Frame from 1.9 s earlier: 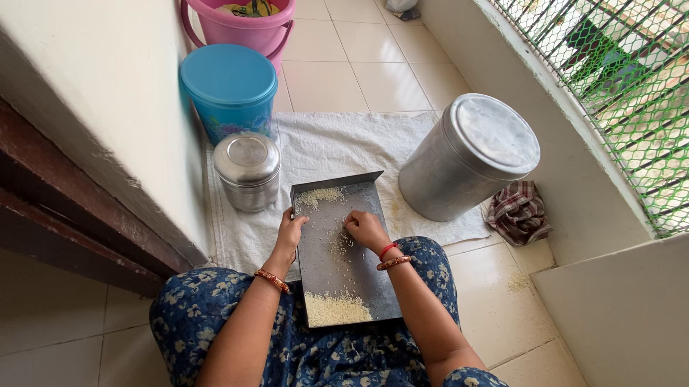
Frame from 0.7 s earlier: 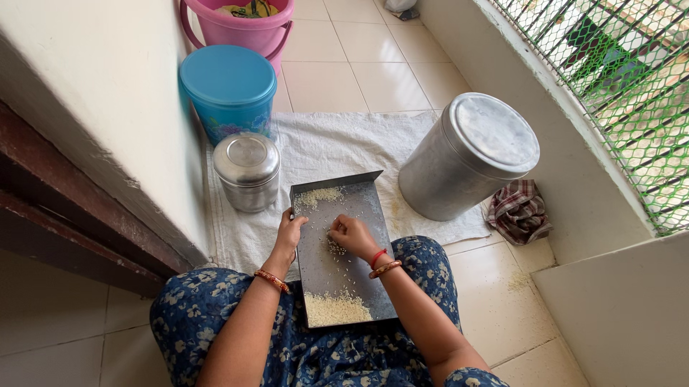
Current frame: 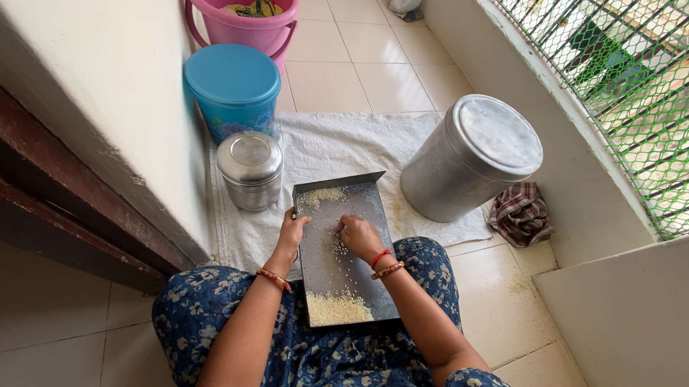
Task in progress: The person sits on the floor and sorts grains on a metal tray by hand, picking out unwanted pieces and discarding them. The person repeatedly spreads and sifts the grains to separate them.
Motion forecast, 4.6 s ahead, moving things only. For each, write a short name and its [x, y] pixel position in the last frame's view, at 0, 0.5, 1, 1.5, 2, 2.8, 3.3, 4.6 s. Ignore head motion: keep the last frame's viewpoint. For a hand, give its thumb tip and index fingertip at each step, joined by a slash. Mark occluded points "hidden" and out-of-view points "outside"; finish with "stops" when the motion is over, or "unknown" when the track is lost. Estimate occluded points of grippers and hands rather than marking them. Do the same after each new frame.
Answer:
right hand: [344, 231]/[341, 227] [341, 232]/[343, 231] [338, 234]/[341, 234] [337, 231]/[340, 233] [338, 242]/[342, 239] [339, 234]/[341, 235] [343, 226]/[343, 227] [339, 246]/[341, 243]

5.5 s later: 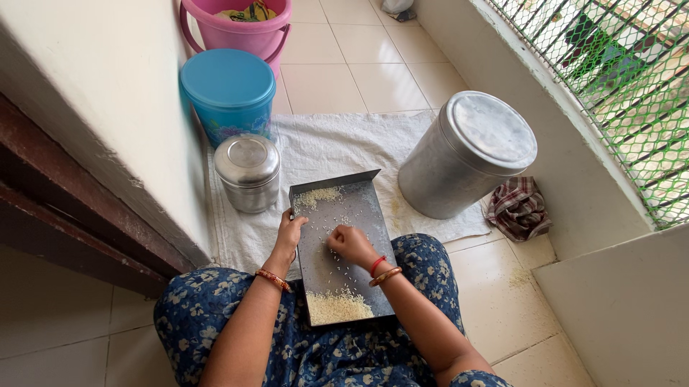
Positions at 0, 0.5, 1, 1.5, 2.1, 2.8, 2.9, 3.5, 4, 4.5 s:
right hand: [330, 241]/[334, 244] [338, 248]/[339, 245] [337, 248]/[338, 245] [360, 235]/[358, 235] [350, 242]/[356, 243] [365, 252]/[370, 251] [366, 250]/[370, 250] [372, 255]/[372, 255] [444, 240]/[447, 228] [362, 232]/[366, 233]

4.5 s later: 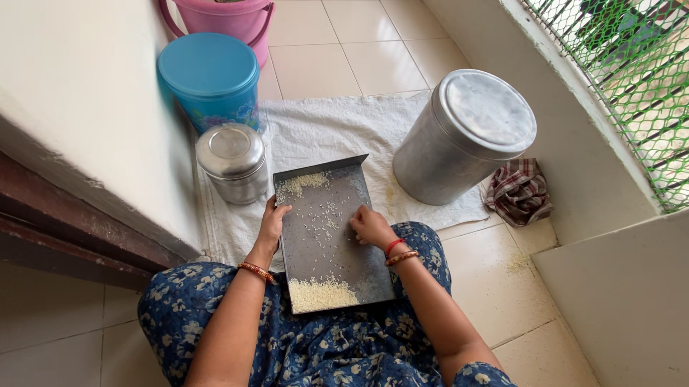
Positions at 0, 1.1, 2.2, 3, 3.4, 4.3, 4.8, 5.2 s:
right hand: [350, 222]/[355, 223] [349, 190]/[334, 185] [348, 235]/[346, 260] [348, 212]/[340, 242] [324, 205]/[317, 225] [308, 232]/[313, 229] [387, 199]/[388, 199] [444, 206]/[449, 200]

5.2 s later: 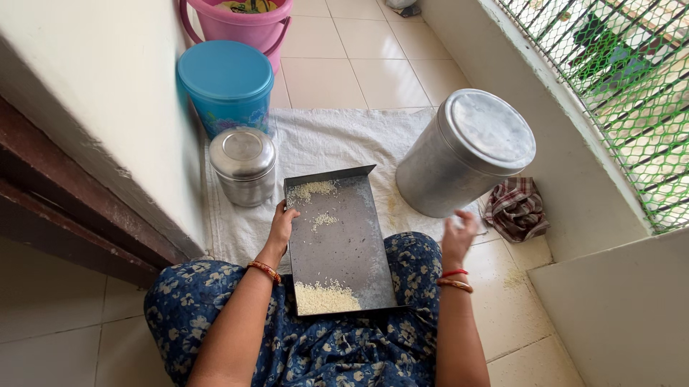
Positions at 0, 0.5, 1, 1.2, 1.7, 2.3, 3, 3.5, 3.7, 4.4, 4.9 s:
right hand: [448, 218]/[453, 212] [334, 229]/[329, 225] [336, 237]/[337, 234] [334, 244]/[336, 241] [334, 246]/[336, 245] [330, 248]/[333, 248] [337, 229]/[326, 223] [338, 226]/[336, 223] [332, 228]/[334, 229] [376, 218]/[380, 218] [412, 229]/[414, 221]

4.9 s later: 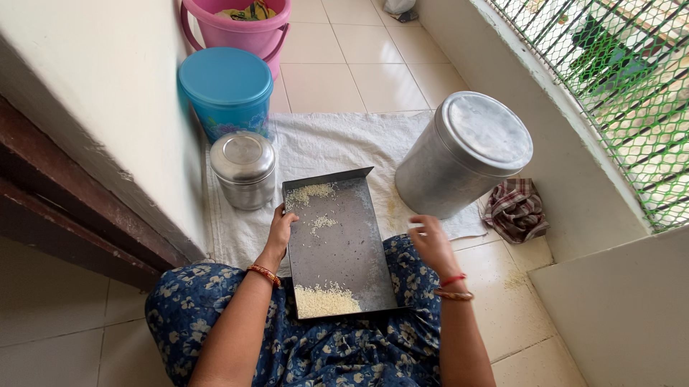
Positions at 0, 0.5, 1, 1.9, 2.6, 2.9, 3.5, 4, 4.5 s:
right hand: [411, 230]/[413, 222] [336, 217]/[337, 215] [333, 215]/[339, 215] [324, 198]/[320, 211] [301, 232]/[302, 242] [313, 215]/[313, 212] [321, 211]/[322, 207] [347, 274]/[353, 278] [354, 266]/[344, 257]

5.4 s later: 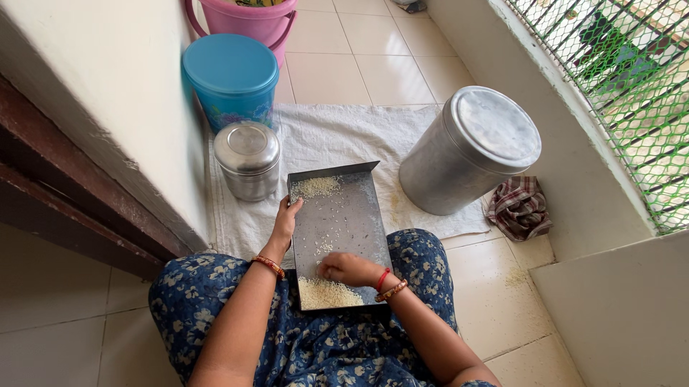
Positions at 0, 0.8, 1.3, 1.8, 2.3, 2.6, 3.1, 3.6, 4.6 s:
right hand: [328, 270]/[322, 272] [343, 218]/[337, 217] [330, 217]/[335, 216] [332, 216]/[334, 215] [340, 205]/[341, 200] [334, 208]/[335, 205] [334, 206]/[337, 205] [332, 207]/[334, 205] [307, 243]/[312, 242]

